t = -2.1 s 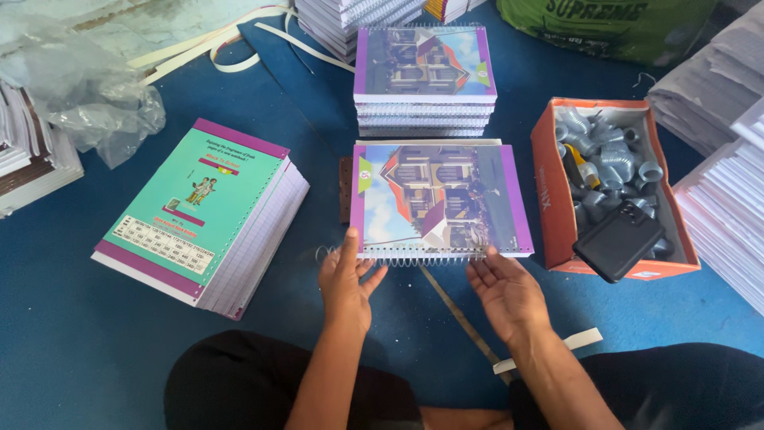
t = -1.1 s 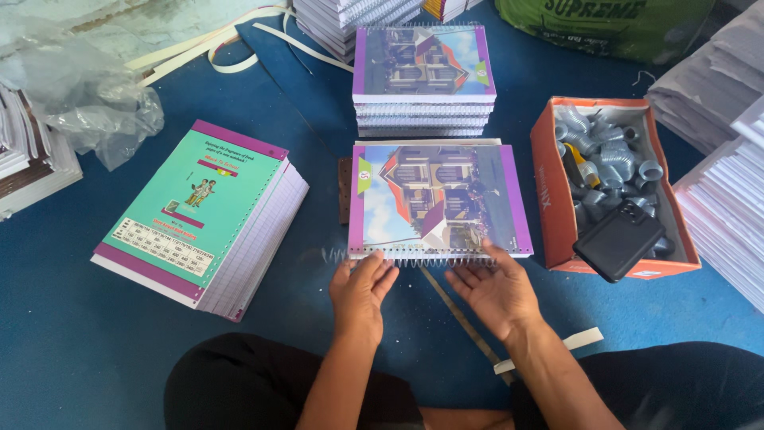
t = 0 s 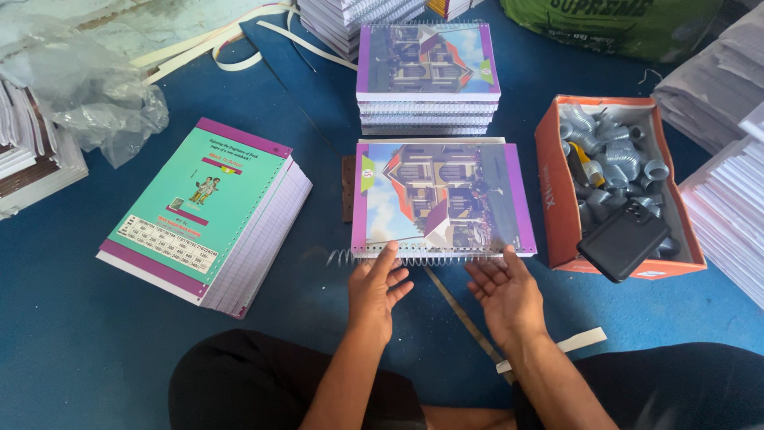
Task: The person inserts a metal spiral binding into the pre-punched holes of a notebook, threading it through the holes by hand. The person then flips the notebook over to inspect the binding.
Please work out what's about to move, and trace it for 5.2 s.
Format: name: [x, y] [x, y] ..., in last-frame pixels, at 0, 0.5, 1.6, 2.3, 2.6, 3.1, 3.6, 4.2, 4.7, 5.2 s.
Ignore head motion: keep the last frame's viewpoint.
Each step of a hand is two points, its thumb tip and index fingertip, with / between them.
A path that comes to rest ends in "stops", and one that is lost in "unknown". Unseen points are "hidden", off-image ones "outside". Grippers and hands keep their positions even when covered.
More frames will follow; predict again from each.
left hand: [393, 245]/[394, 252] [375, 245]/[380, 247] [382, 248]/[382, 258] [376, 243]/[379, 254] [365, 240]/[375, 243] [392, 240]/[392, 253] [383, 244]/[388, 255] [380, 241]/[386, 252] [364, 249]/[364, 241] [365, 239]/[375, 248]
right hand: [511, 249]/[486, 251] [513, 237]/[486, 256] [496, 243]/[479, 245] [489, 243]/[479, 245] [479, 246]/[472, 246] [481, 253]/[479, 247] [494, 238]/[479, 253] [519, 246]/[492, 248] [517, 232]/[492, 261] [503, 244]/[491, 247]

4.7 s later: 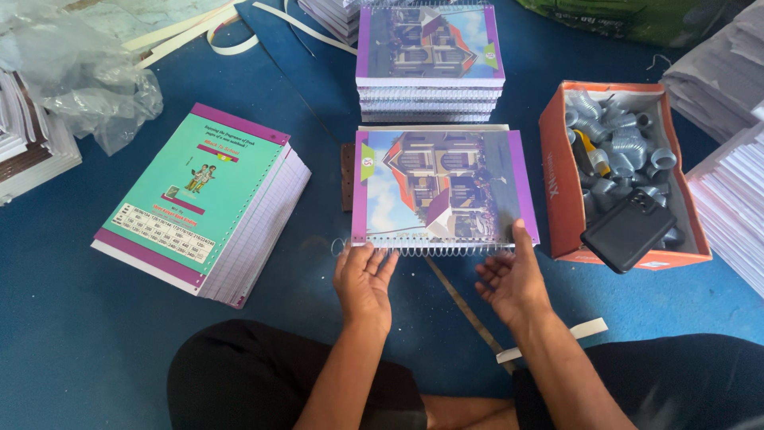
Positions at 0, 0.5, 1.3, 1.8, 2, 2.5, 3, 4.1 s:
left hand: [366, 240]/[365, 232] [366, 229]/[376, 239] [374, 234]/[379, 233] [388, 230]/[390, 242] [370, 232]/[380, 234] [367, 229]/[383, 245] [375, 229]/[381, 244] [373, 237]/[373, 237]
right hand: [522, 224]/[495, 253] [507, 237]/[495, 239] [489, 235]/[481, 242] [484, 241]/[486, 236] [490, 233]/[484, 243] [499, 236]/[488, 237] [532, 240]/[506, 235] [524, 227]/[494, 241]

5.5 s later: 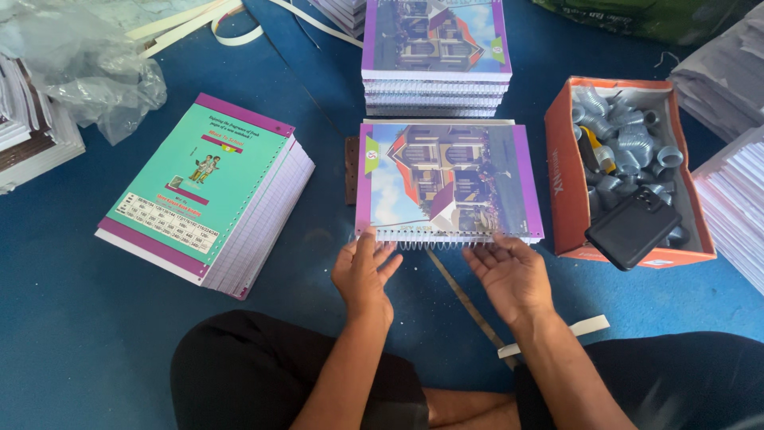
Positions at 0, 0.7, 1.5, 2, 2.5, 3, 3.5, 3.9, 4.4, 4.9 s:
left hand: [370, 230]/[375, 234] [364, 226]/[372, 229] [364, 226]/[373, 229] [364, 227]/[373, 229] [364, 226]/[373, 230] [365, 227]/[373, 229] [365, 226]/[375, 229] [366, 232]/[371, 224] [366, 219]/[379, 234] [382, 222]/[388, 244]
right hand: [499, 234]/[492, 230] [514, 227]/[499, 238] [542, 225]/[515, 241] [523, 237]/[514, 237] [532, 238]/[515, 238] [531, 235]/[519, 237] [530, 227]/[518, 241] [522, 231]/[509, 227] [505, 235]/[501, 233] [520, 239]/[504, 233]

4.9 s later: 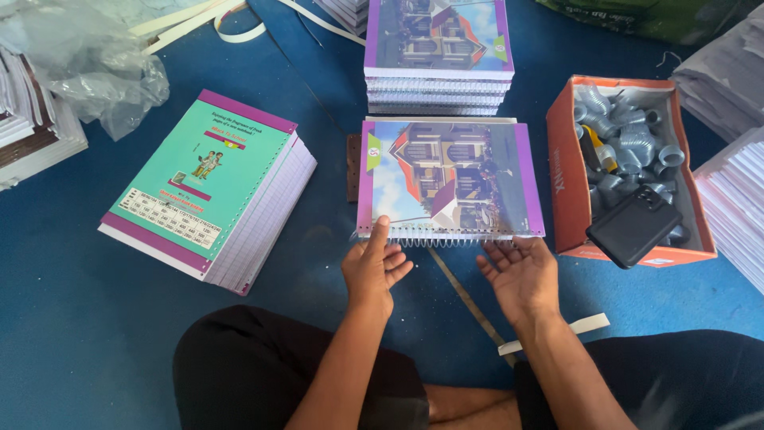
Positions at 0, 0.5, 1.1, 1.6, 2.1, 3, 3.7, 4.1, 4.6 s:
left hand: [384, 219]/[390, 241] [373, 223]/[386, 224] [362, 228]/[358, 216] [363, 220]/[372, 227] [375, 231]/[380, 226] [376, 229]/[380, 226] [376, 229]/[380, 225] [381, 229]/[384, 226] [382, 218]/[388, 231]
right hand: [522, 236]/[505, 231] [539, 228]/[511, 229] [547, 222]/[519, 229] [540, 227]/[523, 224] [540, 222]/[522, 228] [541, 227]/[524, 226] [542, 224]/[521, 228] [545, 235]/[521, 233] [544, 233]/[524, 236]

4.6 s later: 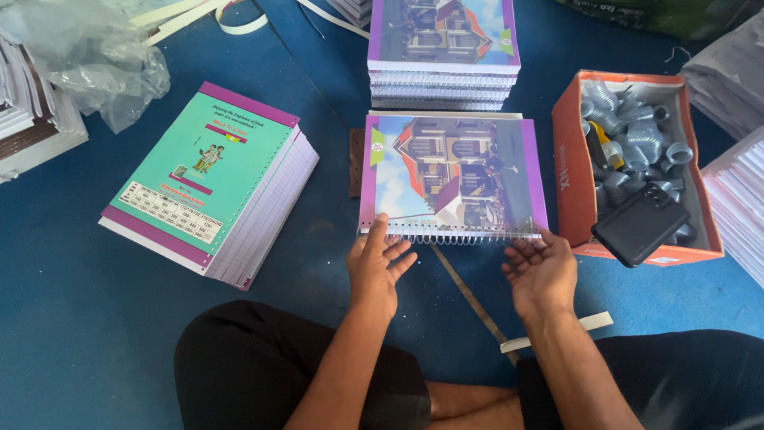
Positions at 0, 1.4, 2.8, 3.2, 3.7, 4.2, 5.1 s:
purple notebook with house picture cover: [452, 176] [451, 175] [458, 182] [451, 189] [471, 202] [485, 258] [456, 242]
spiral binding coil: [451, 234] [457, 231] [458, 242] [454, 246] [475, 236] [498, 218] [458, 213]
left hand: [385, 216]/[391, 228] [494, 149]/[478, 123] [382, 229]/[361, 207] [372, 231]/[364, 222] [383, 238]/[377, 201] [384, 239]/[371, 203] [395, 246]/[371, 205]
right hand: [548, 231]/[528, 234] [526, 226]/[516, 217] [536, 224]/[518, 229] [559, 232]/[560, 216] [586, 261]/[586, 208] [613, 239]/[613, 213] [529, 240]/[536, 218]

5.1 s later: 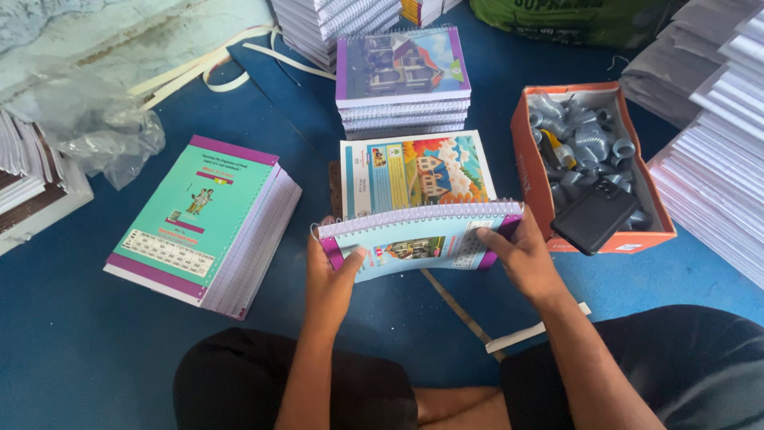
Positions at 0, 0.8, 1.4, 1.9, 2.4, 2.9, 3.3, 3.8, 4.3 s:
spiral binding coil: [417, 215] [410, 208] [409, 208] stops
left hand: [361, 250]/[339, 217] [514, 218]/[515, 187] [510, 210]/[510, 195] [507, 209]/[507, 196] [505, 207]/[507, 198] [507, 206]/[512, 190] [507, 206]/[507, 197] [508, 213]/[508, 212] [507, 208]/[507, 193]
right hand: [484, 232]/[489, 212] [490, 235]/[496, 204] [523, 211]/[510, 207] [520, 210]/[507, 206] [517, 208]/[508, 208] [519, 202]/[507, 204] [519, 202]/[509, 204] [523, 200]/[510, 200] [525, 198]/[510, 199]

